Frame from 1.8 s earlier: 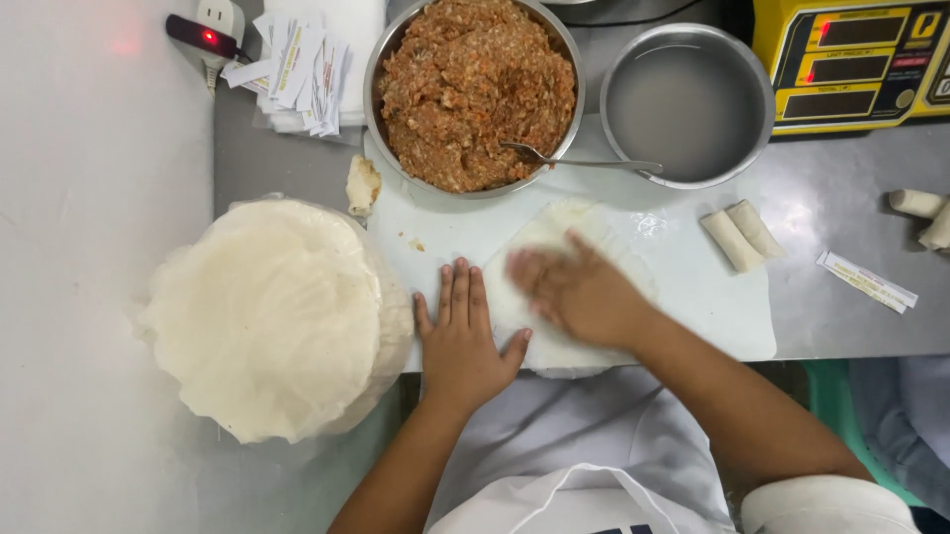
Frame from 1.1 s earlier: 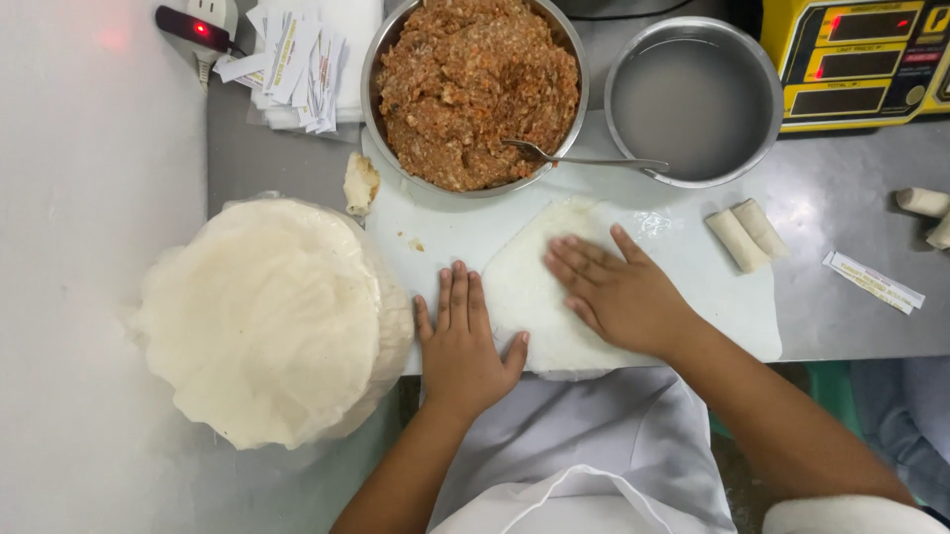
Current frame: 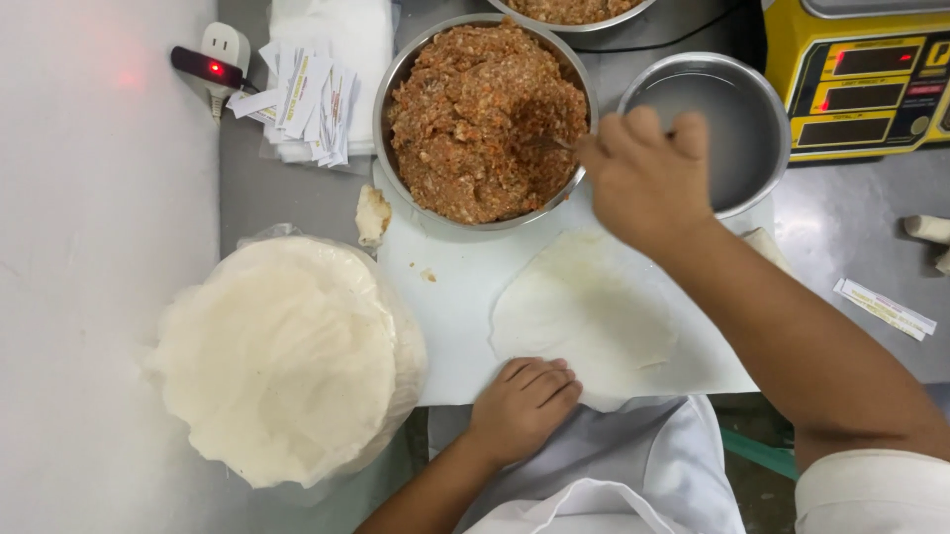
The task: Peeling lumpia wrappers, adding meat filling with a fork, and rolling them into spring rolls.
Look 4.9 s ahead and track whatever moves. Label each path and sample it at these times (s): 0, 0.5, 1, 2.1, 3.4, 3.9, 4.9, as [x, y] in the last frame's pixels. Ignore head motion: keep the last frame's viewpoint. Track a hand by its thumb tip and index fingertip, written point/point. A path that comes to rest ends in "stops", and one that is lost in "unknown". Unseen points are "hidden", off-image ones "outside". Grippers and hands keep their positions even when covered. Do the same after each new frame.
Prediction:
metal fork: [570, 145] [603, 165] [617, 358] [659, 325] [603, 188] stops
pale chunk of cheese: [373, 215] [373, 215] [373, 215] [373, 215] [367, 226] [505, 355] [494, 343]
dollop of meat filling: hidden [544, 174] [576, 367] [584, 372] stops
left hand: [572, 387]/[576, 389] [570, 382]/[573, 389] [573, 405]/[561, 412] [567, 382]/[573, 407] [492, 432]/[506, 417] [492, 354]/[492, 347] [475, 344]/[483, 334]
right hand: [623, 167]/[593, 152] [635, 162]/[618, 169] [633, 355]/[652, 361] [675, 322]/[700, 328] [391, 237]/[376, 236] [510, 346]/[494, 358] [583, 313]/[582, 295]

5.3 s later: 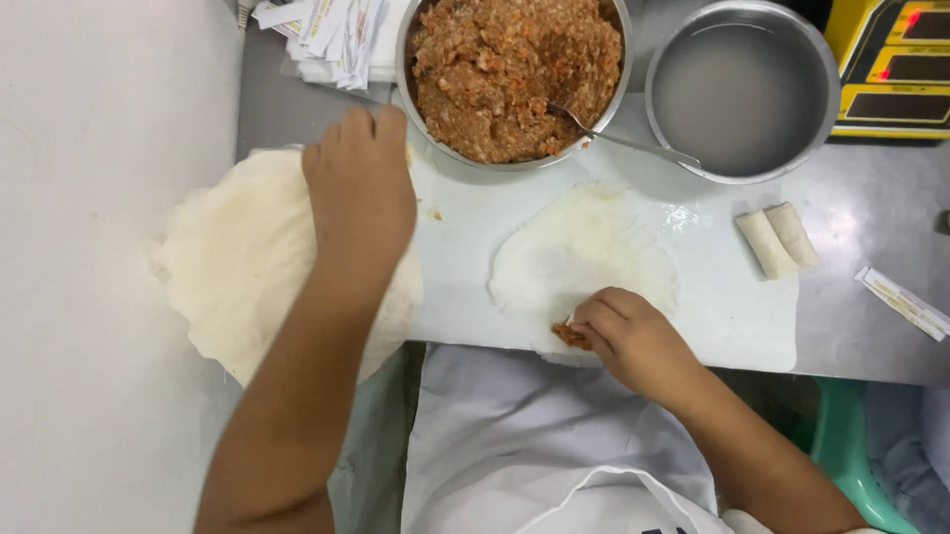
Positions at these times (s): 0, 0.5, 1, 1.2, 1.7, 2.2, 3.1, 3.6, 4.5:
thin lumpia wrapper: [582, 270] [582, 270] [594, 273] [593, 262] [593, 255] [593, 263] [595, 266] [592, 268] [609, 247]
pale chunk of cheese: [436, 219] [386, 159] stops
dollop of meat filling: [572, 335] [572, 335] [585, 325] [581, 312] hidden hidden [582, 307] [583, 302] hidden
small sliver of cheese: [585, 291] [584, 323] [583, 320] hidden hidden hidden hidden hidden hidden
left hand: [383, 151]/[393, 145] [443, 207]/[431, 200] [556, 331]/[555, 331] [555, 303]/[550, 297] [579, 319]/[578, 283] [572, 333]/[572, 313] [540, 335]/[554, 307] [495, 300]/[510, 296] [581, 320]/[595, 309]
right hand: [580, 324]/[581, 320] [626, 342]/[621, 329] [611, 362]/[612, 342] [622, 329]/[619, 319] [595, 311]/[587, 284] [592, 335]/[590, 319] [637, 344]/[618, 308] [657, 332]/[654, 304] [609, 313]/[597, 307]

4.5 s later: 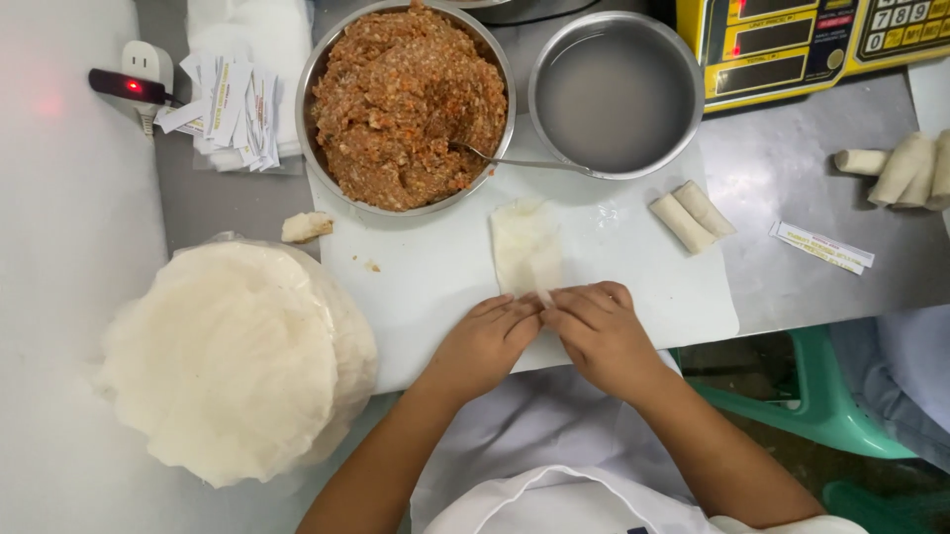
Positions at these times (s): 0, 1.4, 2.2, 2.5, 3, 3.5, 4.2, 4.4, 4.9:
thin lumpia wrapper: [528, 261] [530, 296] [520, 273] [522, 270] [519, 252] [521, 249] [519, 244] [518, 243] [519, 233]
left hand: [531, 332]/[541, 319] [525, 331]/[516, 325] [522, 340]/[527, 318] [520, 335]/[525, 314] [512, 308]/[523, 295] [506, 284]/[512, 272] [506, 273]/[511, 258] [501, 252]/[507, 249] [501, 248]/[505, 231]
right hand: [554, 319]/[542, 316] [510, 275]/[483, 237] [550, 294]/[543, 267] [546, 329]/[541, 310] [547, 301]/[540, 294] [545, 287]/[536, 280] [538, 269]/[534, 255] [538, 252]/[539, 250] [540, 245]/[531, 226]

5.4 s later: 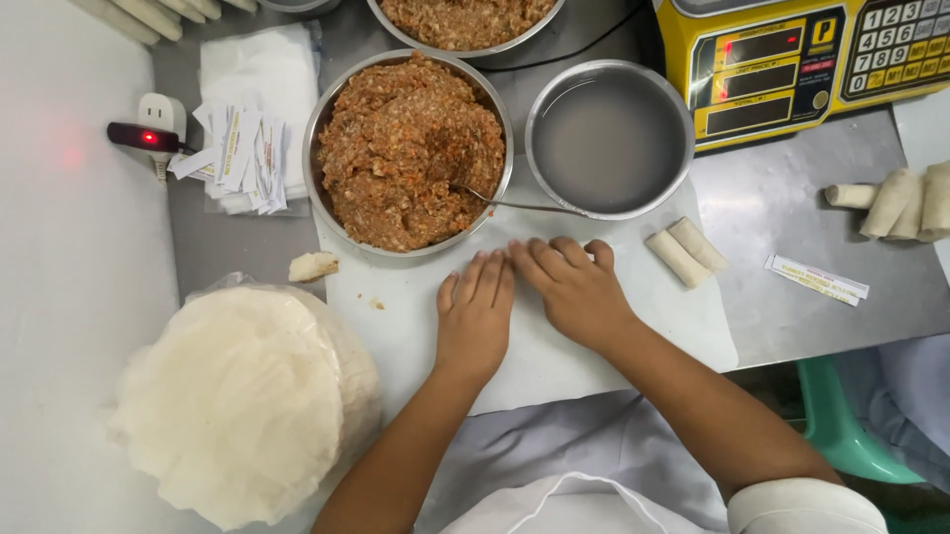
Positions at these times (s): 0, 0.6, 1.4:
thin lumpia wrapper: [509, 255] [509, 239] [531, 319]
left hand: [503, 295]/[508, 265] [507, 276]/[497, 233] [475, 400]/[474, 378]
right hand: [546, 272]/[513, 249] [546, 265]/[514, 224] [552, 321]/[539, 311]

